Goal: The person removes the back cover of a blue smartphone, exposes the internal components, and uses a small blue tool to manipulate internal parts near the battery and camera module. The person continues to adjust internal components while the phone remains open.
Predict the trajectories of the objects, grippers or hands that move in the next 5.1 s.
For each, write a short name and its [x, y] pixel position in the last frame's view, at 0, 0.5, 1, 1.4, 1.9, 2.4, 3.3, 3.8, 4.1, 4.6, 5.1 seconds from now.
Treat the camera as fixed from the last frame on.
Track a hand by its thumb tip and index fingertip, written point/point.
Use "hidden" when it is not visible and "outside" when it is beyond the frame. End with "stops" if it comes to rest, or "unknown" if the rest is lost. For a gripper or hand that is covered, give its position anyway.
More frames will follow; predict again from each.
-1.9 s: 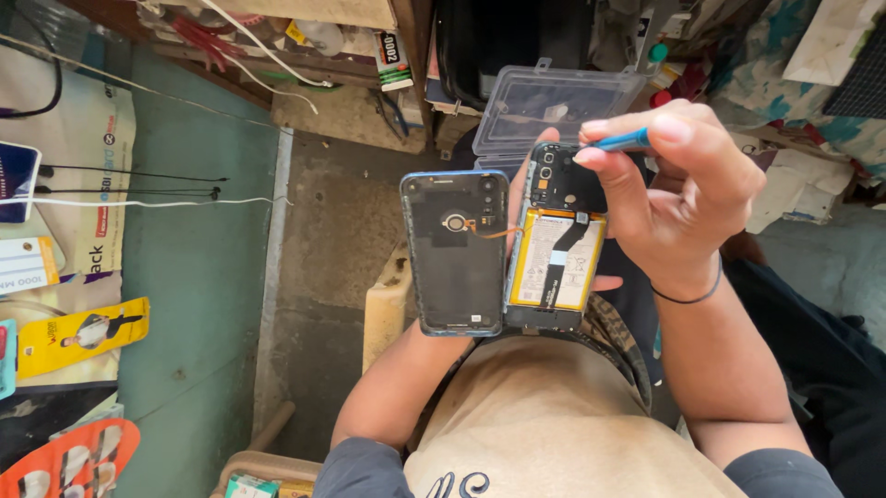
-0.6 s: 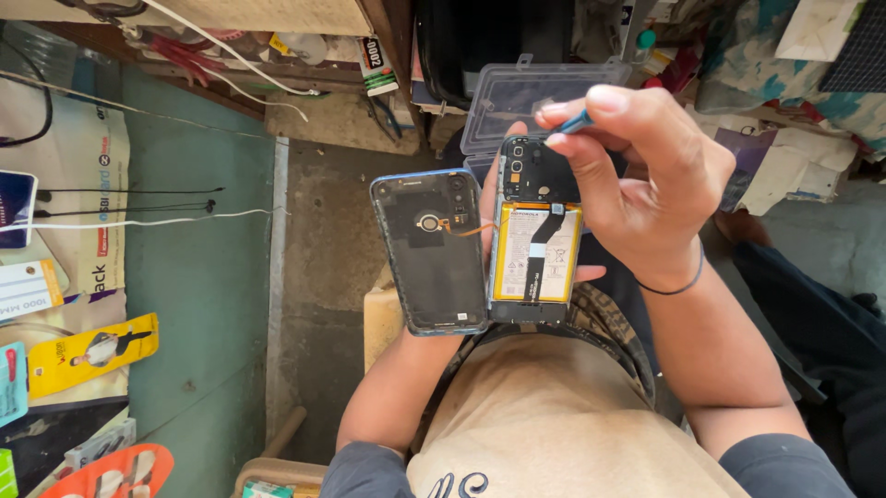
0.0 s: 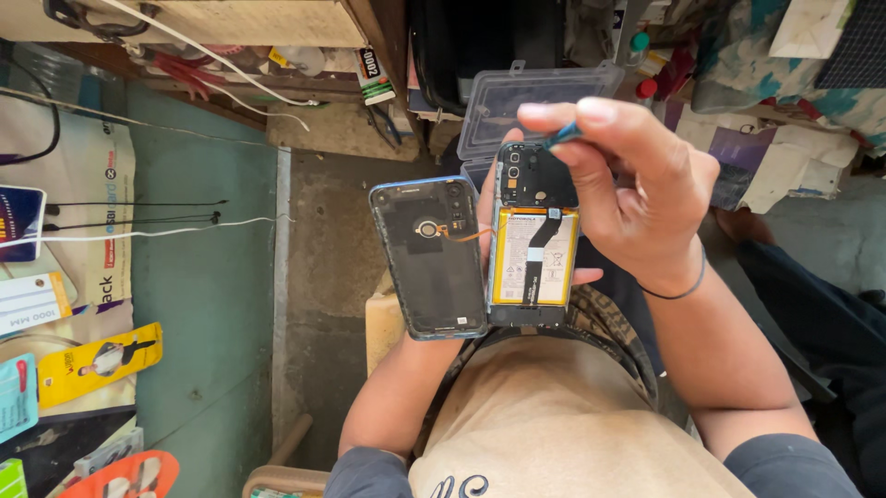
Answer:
opened smartphone body with exposed battery: [534, 234] [541, 235] [553, 238] [554, 239] [552, 236] [551, 236] [547, 236] [548, 237] stops
blue phone back cover with black inside: [431, 257] [438, 258] [448, 261] [449, 260] [445, 262] [442, 262] stops
small blue screwdriver: [565, 134] [580, 133] [598, 133] [604, 130] [671, 134] [682, 140] [650, 157] [646, 152] [653, 155] [646, 157] [641, 164]
left hand: [478, 205]/[513, 137] [490, 189]/[525, 127] [510, 184]/[536, 149] [501, 162]/[548, 144] [488, 172]/[561, 149] [473, 211]/[526, 146] [488, 243]/[518, 141] [486, 238]/[519, 151] [520, 139]/[601, 154] [489, 236]/[526, 140] [483, 246]/[526, 148]
right hand: [555, 146]/[594, 106] [559, 158]/[613, 117] [578, 159]/[659, 107] [582, 149]/[664, 92] [624, 147]/[755, 109] [629, 148]/[764, 118] [625, 161]/[712, 147] [608, 170]/[713, 141] [621, 155]/[717, 144] [624, 169]/[710, 139] [608, 164]/[696, 146]

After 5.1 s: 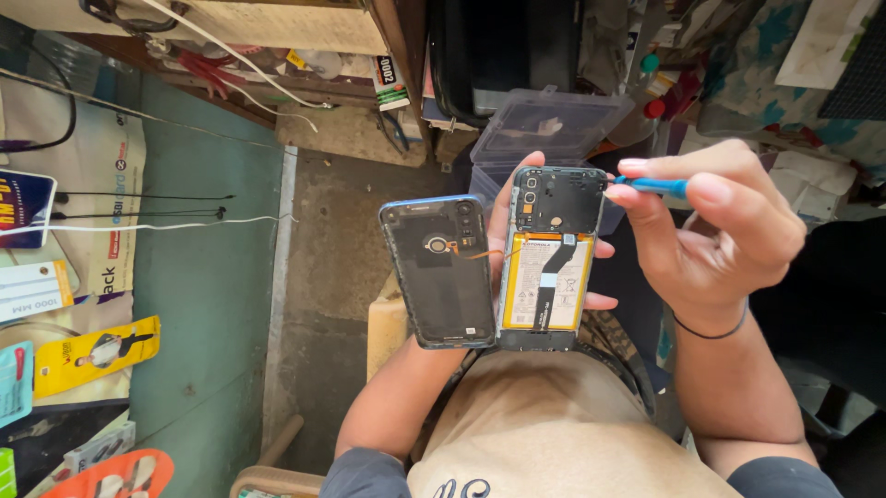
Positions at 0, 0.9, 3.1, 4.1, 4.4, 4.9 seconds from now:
opened smartphone body with exposed battery: [550, 257] [528, 279] [456, 291] [349, 264] [346, 275] [327, 296]
blue phone back cover with black inside: [440, 271] [428, 298] [370, 329] [296, 338] [294, 351] [278, 372]
small blue screwdriver: [651, 185] [475, 350] hidden hidden hidden hidden
clear plastic box with hinged lid: [548, 152] [542, 147] [491, 34] outside stops
left hand: [488, 258]/[533, 160] [493, 192]/[567, 192] [412, 214]/[490, 217] [265, 260]/[283, 208] [264, 261]/[292, 211] [252, 276]/[292, 231]
right hand: [616, 183]/[707, 172] [561, 208]/[593, 81] [524, 72]/[545, 15] [574, 169]/[610, 114] [568, 176]/[599, 121] [549, 204]/[556, 159]

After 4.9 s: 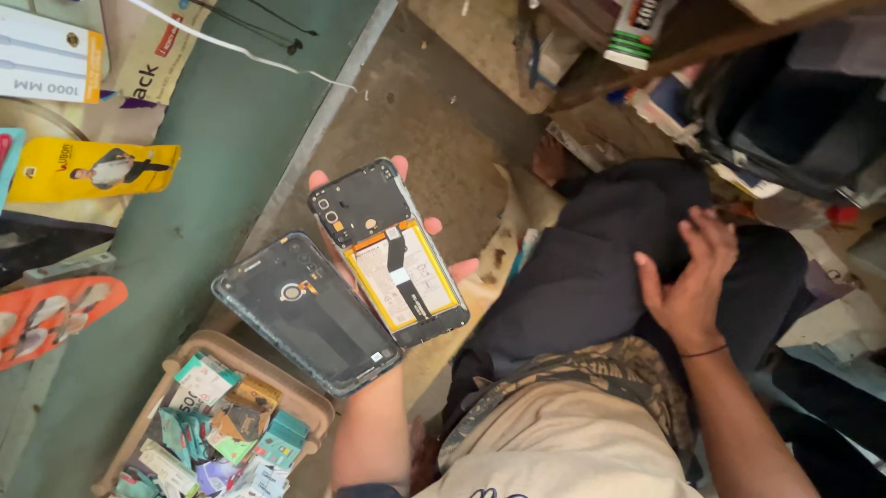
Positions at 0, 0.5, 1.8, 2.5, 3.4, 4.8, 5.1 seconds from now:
opened smartphone body with exposed battery: [389, 252] [347, 244] [330, 215] [425, 211] [648, 304] [665, 346] [676, 354]
blue phone back cover with black inside: [307, 313] [272, 309] [257, 283] [342, 259] [535, 296] [537, 330] [546, 341]
left hand: [310, 182]/[391, 167] [273, 194]/[344, 157] [247, 168]/[316, 127] [353, 164]/[399, 131] [590, 236]/[638, 198] [588, 258]/[656, 245] [626, 267]/[699, 257]
right hand: [637, 251]/[682, 218] [629, 247]/[662, 214] [616, 223]/[649, 187] [601, 236]/[644, 209] [681, 325]/[733, 324] [755, 373]/[760, 318] [765, 358]/[812, 328]

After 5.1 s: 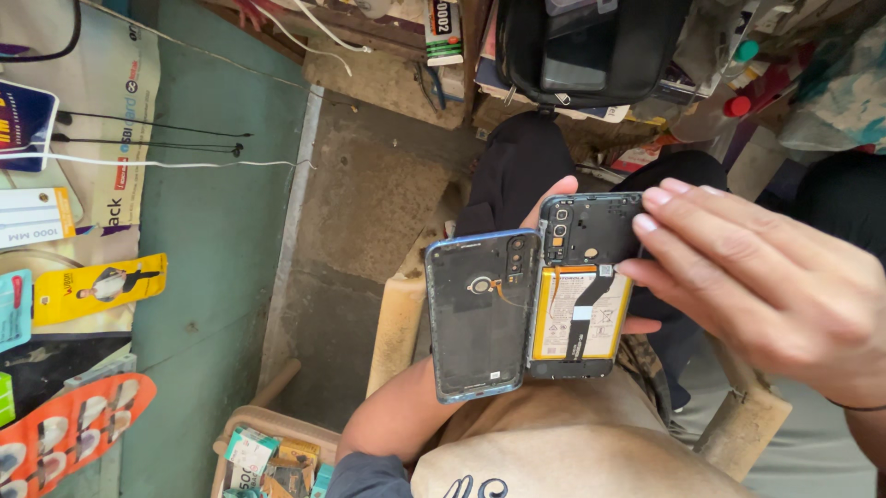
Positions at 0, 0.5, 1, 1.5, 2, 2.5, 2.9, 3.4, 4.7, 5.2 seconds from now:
opened smartphone body with exposed battery: [581, 285] [585, 288] [580, 293] [582, 293] [635, 307] outside hidden hidden hidden hidden
blue phone back cover with black inside: [482, 315] [475, 320] [470, 319] [470, 315] [480, 325] [613, 298] outside outside hidden outside
left hand: [530, 227]/[579, 195] [556, 201]/[619, 228] [495, 255]/[553, 210] [503, 253]/[550, 208] [577, 177]/[700, 194] [731, 196]/outside unknown
right hand: [641, 258]/[650, 216] [643, 267]/[655, 225] [628, 278]/[642, 233] [637, 301]/[634, 244] [665, 373]/[775, 280] [874, 439]/outside outside unknown

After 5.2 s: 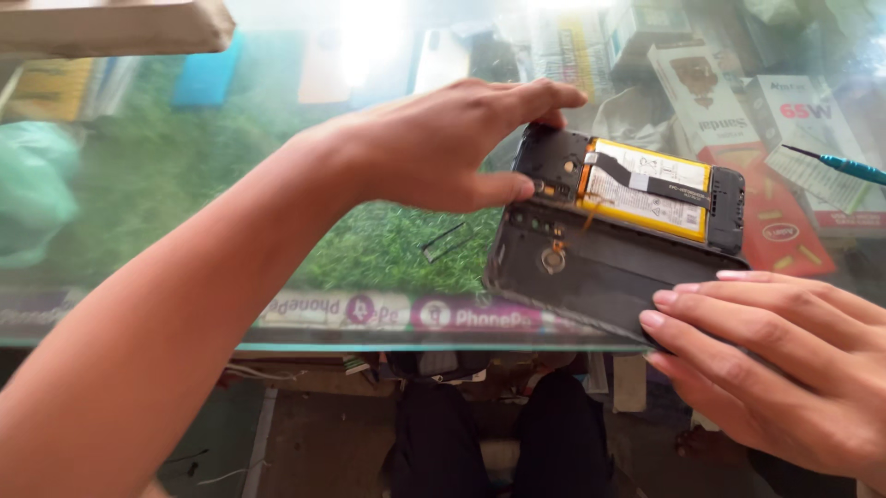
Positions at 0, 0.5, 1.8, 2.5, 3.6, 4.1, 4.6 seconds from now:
opened smartphone body with exposed battery: [630, 187] [638, 186] [638, 186] [649, 169] stops
blue phone back cover with black inside: [616, 277] [663, 281] stops
small blue screwdriver: [844, 166] [844, 166] [698, 109] [703, 83] [661, 65] [658, 74] [651, 62]
left hand: [522, 192]/[577, 87] [505, 193]/[558, 111] [561, 103]/[570, 89] [558, 161]/[552, 124] [561, 158]/[557, 122] stops

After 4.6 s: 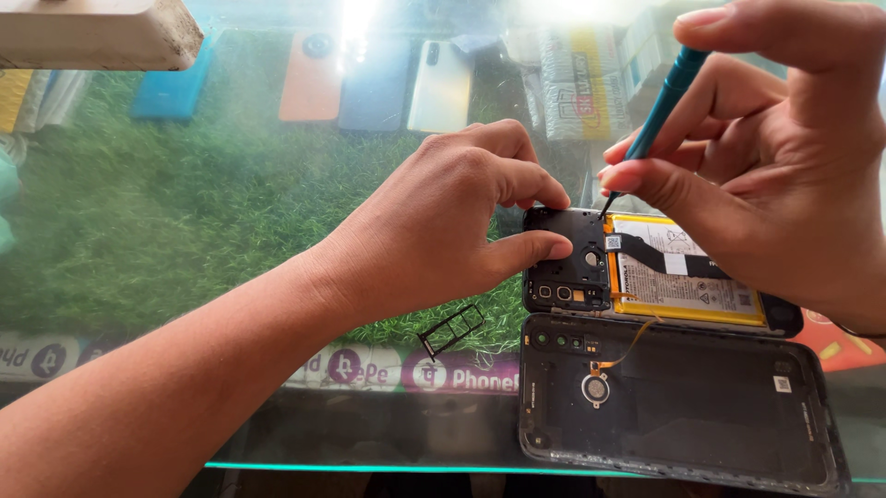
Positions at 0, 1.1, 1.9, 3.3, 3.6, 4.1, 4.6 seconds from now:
opened smartphone body with exposed battery: [660, 270] [660, 271] [662, 269] [657, 278] [663, 277] [654, 274] [607, 268]
small blue screwdriver: [656, 119] [655, 119] [662, 113] [644, 123] [643, 117] [615, 116] [554, 119]
left hand: [563, 255]/[560, 208] [562, 221]/[560, 209] [557, 217]/[560, 209] [546, 247]/[555, 214] [550, 244]/[562, 212] [547, 304]/[546, 212] [508, 301]/[483, 206]
right hand: [619, 175]/[705, 32] [629, 178]/[704, 33] [628, 167]/[707, 15] [597, 196]/[708, 52] [608, 179]/[688, 28] [597, 168]/[670, 51] [529, 193]/[587, 40]

